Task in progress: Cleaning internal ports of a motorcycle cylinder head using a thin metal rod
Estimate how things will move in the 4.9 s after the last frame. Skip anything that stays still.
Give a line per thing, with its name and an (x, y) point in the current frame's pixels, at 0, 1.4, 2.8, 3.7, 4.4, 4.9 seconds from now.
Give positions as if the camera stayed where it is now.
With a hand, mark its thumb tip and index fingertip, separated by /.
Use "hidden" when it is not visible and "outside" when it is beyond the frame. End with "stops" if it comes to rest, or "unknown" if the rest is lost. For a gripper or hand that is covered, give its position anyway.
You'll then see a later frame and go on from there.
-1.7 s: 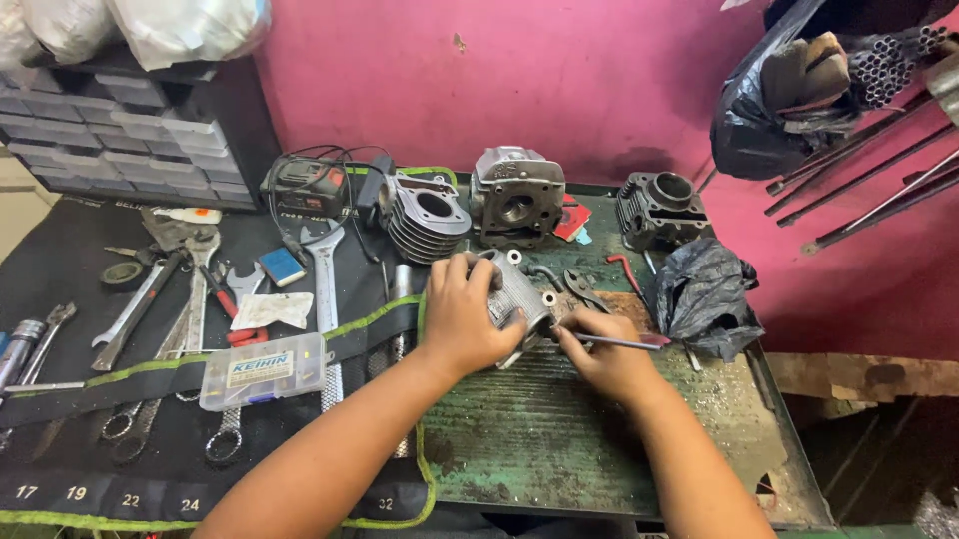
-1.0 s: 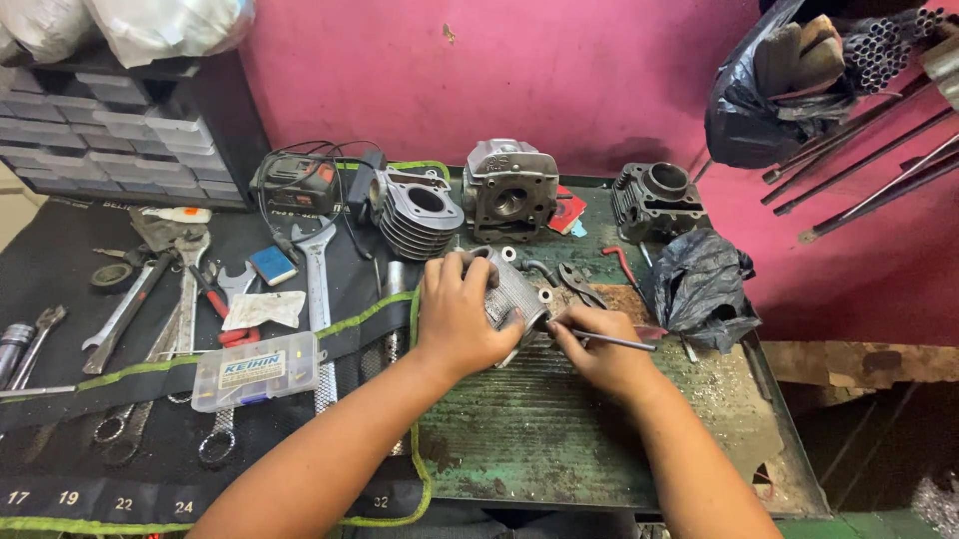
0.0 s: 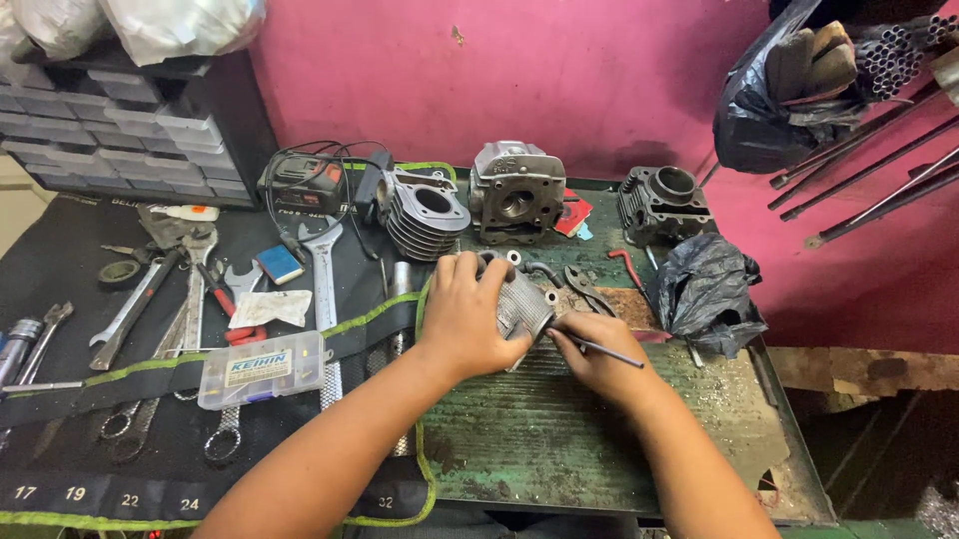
thin metal rod tool: (596, 347) (590, 360) (582, 349) (578, 362) (572, 353) (640, 311)
right hand: (550, 334)/(548, 333) (555, 343)/(556, 342) (548, 336)/(547, 335) (542, 355)/(542, 352) (535, 348)/(537, 352) (598, 301)/(596, 313)

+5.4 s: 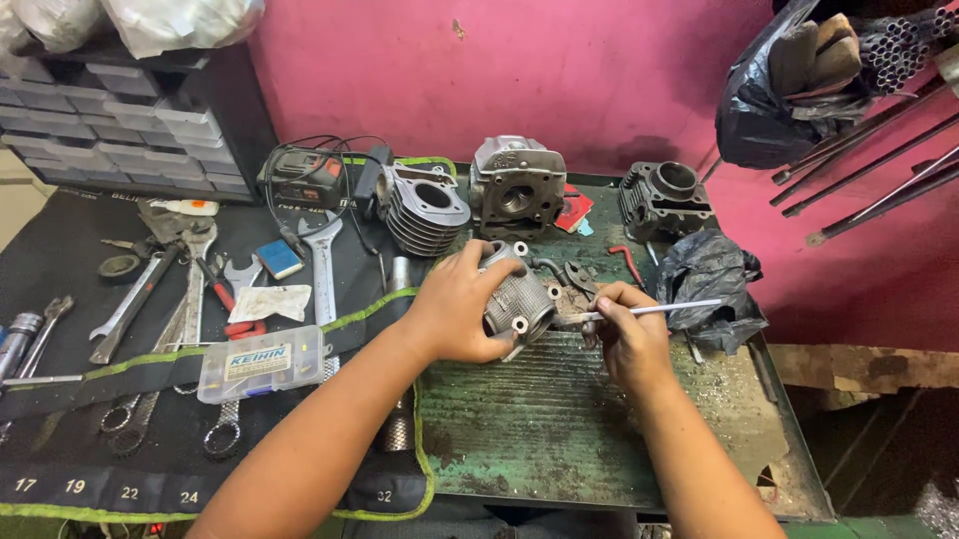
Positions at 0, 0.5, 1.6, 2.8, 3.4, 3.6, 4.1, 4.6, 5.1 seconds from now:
silver finned cylinder head: (509, 301) (506, 303) (524, 314) stops
thin metal rod tool: (641, 310) (626, 320) (654, 322) (631, 375) (626, 381) (632, 376) (626, 377) (622, 389) (646, 373)
left hand: (509, 345)/(520, 269) (512, 305)/(504, 265) (539, 307)/(519, 264) (538, 345)/(545, 287) (539, 346)/(543, 288) (540, 347)/(544, 288) (541, 345)/(545, 287) (540, 345)/(546, 289) (538, 366)/(546, 287)
right hand: (599, 302)/(592, 311) (586, 322)/(576, 322) (610, 321)/(593, 313) (589, 362)/(579, 362) (585, 369)/(576, 371) (590, 361)/(579, 361) (586, 361)/(576, 361) (577, 376)/(570, 379) (601, 361)/(588, 362)

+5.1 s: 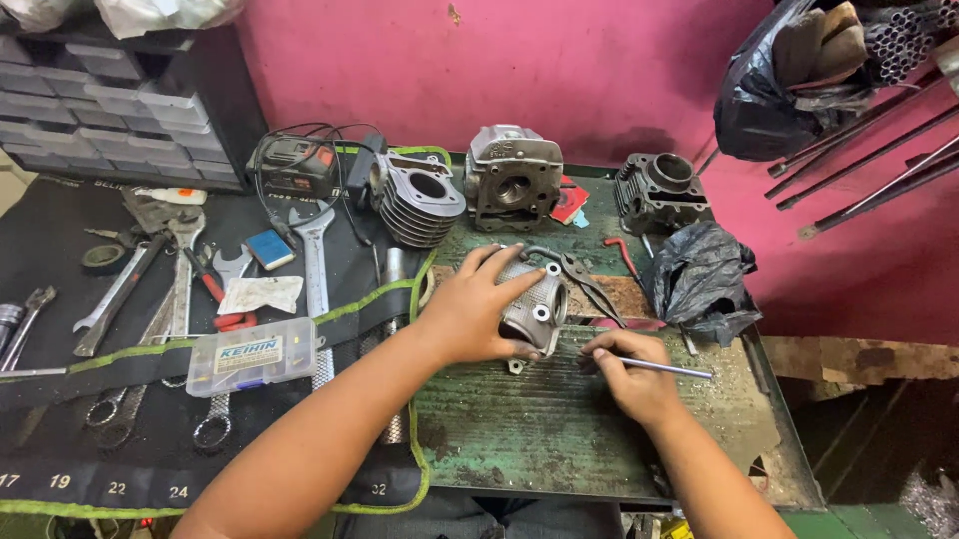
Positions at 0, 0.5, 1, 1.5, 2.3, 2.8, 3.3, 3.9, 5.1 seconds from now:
left hand: (534, 358)/(542, 278) (507, 341)/(552, 300) (516, 301)/(533, 286) (498, 285)/(524, 265) (500, 292)/(527, 272) (511, 306)/(534, 283) (512, 303)/(535, 285) (513, 302)/(535, 287) (512, 310)/(536, 286)
right hand: (596, 352)/(584, 353) (598, 347)/(585, 346) (615, 339)/(600, 336) (600, 352)/(589, 334) (605, 342)/(587, 335) (604, 354)/(587, 349) (608, 354)/(588, 351) (607, 353)/(586, 351) (603, 348)/(583, 352)

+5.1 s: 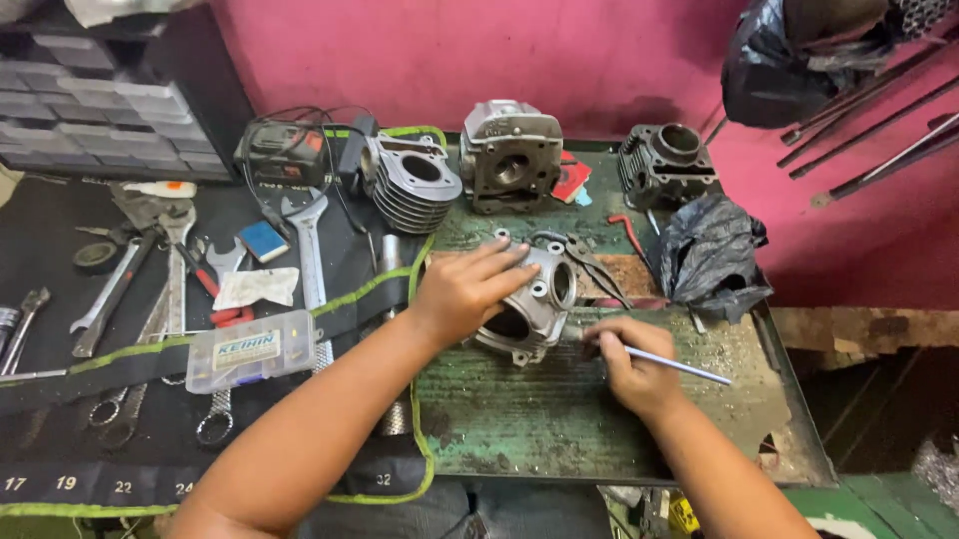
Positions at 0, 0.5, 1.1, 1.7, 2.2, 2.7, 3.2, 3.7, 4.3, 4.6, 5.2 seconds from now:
thin metal rod tool: (653, 358) (649, 361) (637, 377) (636, 370) (633, 372) (633, 375) (637, 369) (659, 361) (643, 356) (649, 356) (657, 353)
left hand: (512, 295)/(535, 270) (514, 291)/(537, 273) (514, 284)/(538, 267) (523, 286)/(540, 268) (526, 282)/(541, 269) (526, 284)/(542, 274) (527, 295)/(545, 284) (523, 330)/(549, 279) (538, 347)/(560, 288) stops
right hand: (606, 332)/(585, 336) (604, 330)/(586, 335) (596, 346)/(578, 348) (599, 342)/(583, 345) (595, 346)/(578, 346) (596, 347)/(583, 346) (595, 348)/(585, 351) (601, 345)/(592, 339) (596, 333)/(589, 333) stops

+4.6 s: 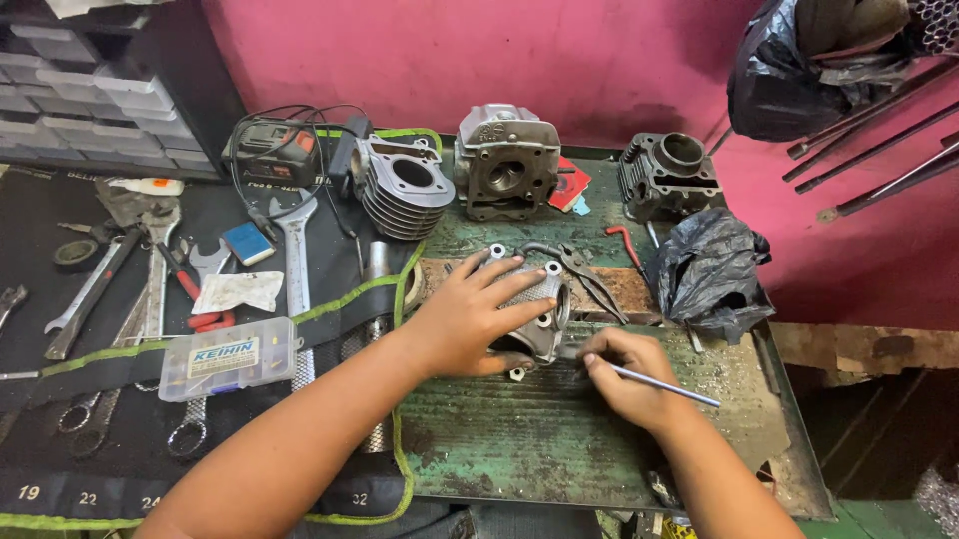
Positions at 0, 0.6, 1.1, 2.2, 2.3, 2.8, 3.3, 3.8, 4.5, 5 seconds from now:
right hand: (586, 353)/(581, 356) (588, 356)/(581, 362) (592, 341)/(584, 342) (594, 337)/(586, 342) (592, 343)/(585, 352) (586, 358)/(577, 352) (579, 370)/(575, 366) (593, 364)/(583, 342) (573, 356)/(561, 348) (578, 362)/(568, 360)

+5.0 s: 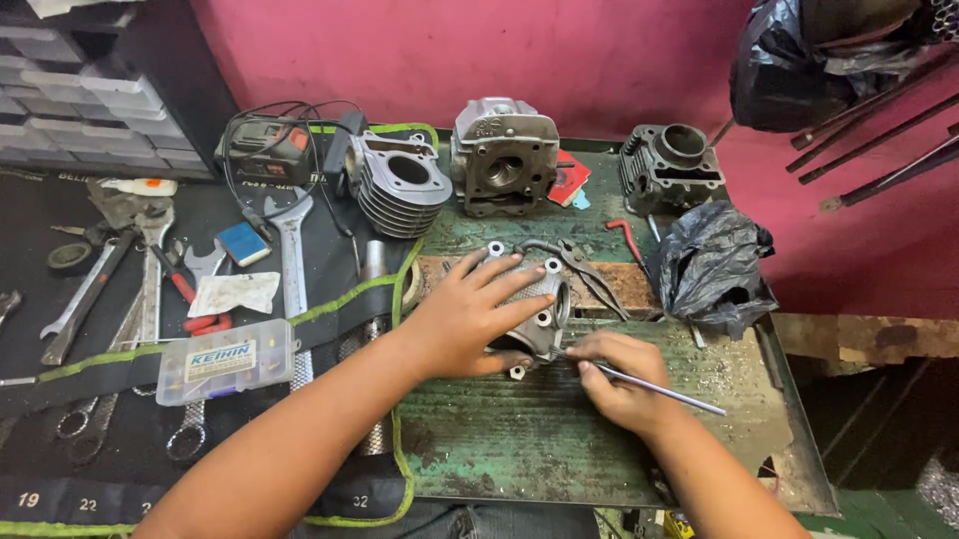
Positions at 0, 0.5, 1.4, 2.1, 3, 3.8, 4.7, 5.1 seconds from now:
thin metal rod tool: (640, 383) (639, 369) (638, 359) stops
right hand: (578, 362)/(568, 360) (579, 358)/(569, 361) (584, 352)/(576, 356) (582, 346)/(572, 348) (586, 343)/(572, 345) stops

